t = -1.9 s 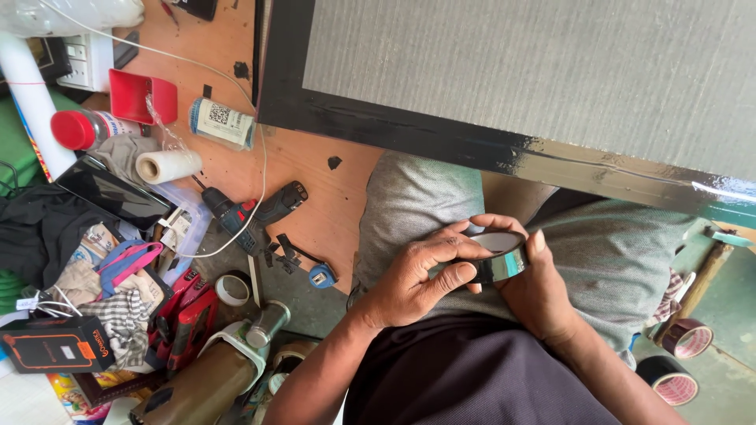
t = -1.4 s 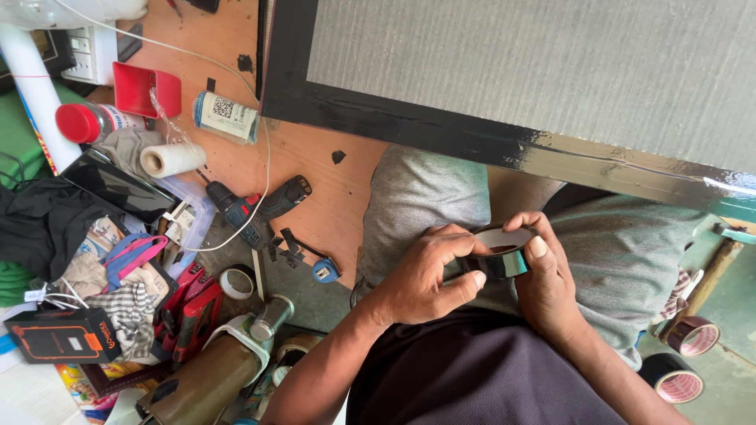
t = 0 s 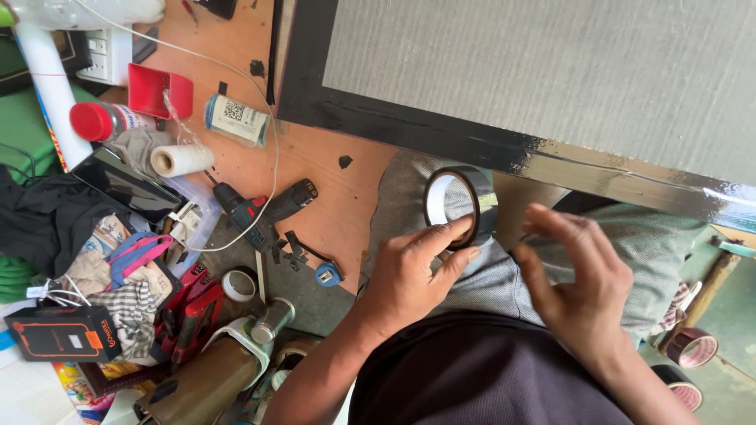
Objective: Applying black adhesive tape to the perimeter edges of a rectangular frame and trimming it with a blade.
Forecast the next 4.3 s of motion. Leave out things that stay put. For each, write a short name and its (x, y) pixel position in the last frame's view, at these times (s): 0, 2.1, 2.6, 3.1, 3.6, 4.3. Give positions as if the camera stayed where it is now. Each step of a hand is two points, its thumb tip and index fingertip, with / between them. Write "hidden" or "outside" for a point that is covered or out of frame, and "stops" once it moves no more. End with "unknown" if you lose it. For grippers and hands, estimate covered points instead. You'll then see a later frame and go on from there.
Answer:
black adhesive tape roll: (461, 207) (641, 166) (637, 161) (629, 151) (613, 149) (618, 147)
left hand: (478, 255)/(475, 220) (316, 88)/(305, 86) (313, 88)/(299, 85) (321, 90)/(306, 87) (310, 88)/(261, 59) (305, 73)/(295, 72)
right hand: (518, 240)/(536, 206) (640, 152)/(627, 148) (615, 148)/(609, 142) (590, 171)/(558, 145) (597, 168)/(560, 146) (597, 171)/(562, 147)

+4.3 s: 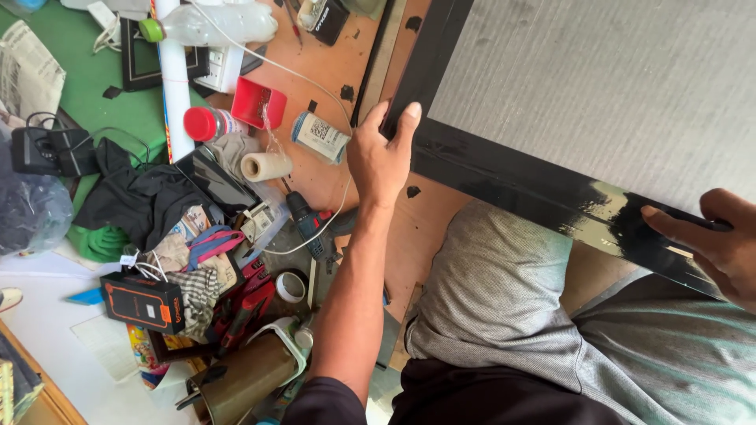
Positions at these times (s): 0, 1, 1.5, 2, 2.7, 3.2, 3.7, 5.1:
black adhesive tape roll: (713, 224) (707, 205) outside outside outside outside outside hidden
left hand: (416, 105)/(401, 102) (532, 224)/(490, 135) (625, 268)/(640, 175) (617, 253)/(636, 171) (615, 249)/(632, 170) (608, 246)/(627, 169) (597, 240)/(619, 165) outside
right hand: (685, 244)/(648, 212) (674, 232)/(644, 178) outside unknown

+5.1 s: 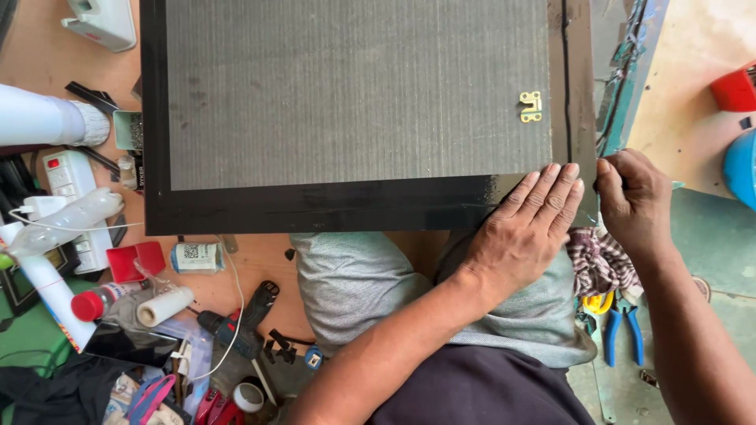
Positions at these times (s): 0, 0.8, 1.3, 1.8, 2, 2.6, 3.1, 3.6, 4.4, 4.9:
black adhesive tape roll: hidden hidden hidden hidden hidden hidden hidden (608, 205) (666, 214) (647, 204)
maroon and white checked cloth: (600, 266) hidden hidden hidden hidden (627, 249) (653, 384) (609, 369) stops
white-handled knife: (643, 253) (643, 253) (643, 253) (643, 253) (643, 253) (643, 253) (643, 253) (640, 250) (646, 286) (708, 274)
left hand: (569, 236)/(576, 179) (268, 235)/(202, 203) (192, 211)/(145, 202) (165, 188)/(167, 192) (156, 191)/(167, 204) (362, 136)/(345, 96) (640, 165)/(645, 112) (620, 210)/(624, 200) (655, 211)/(670, 207) (660, 198)/(699, 199)

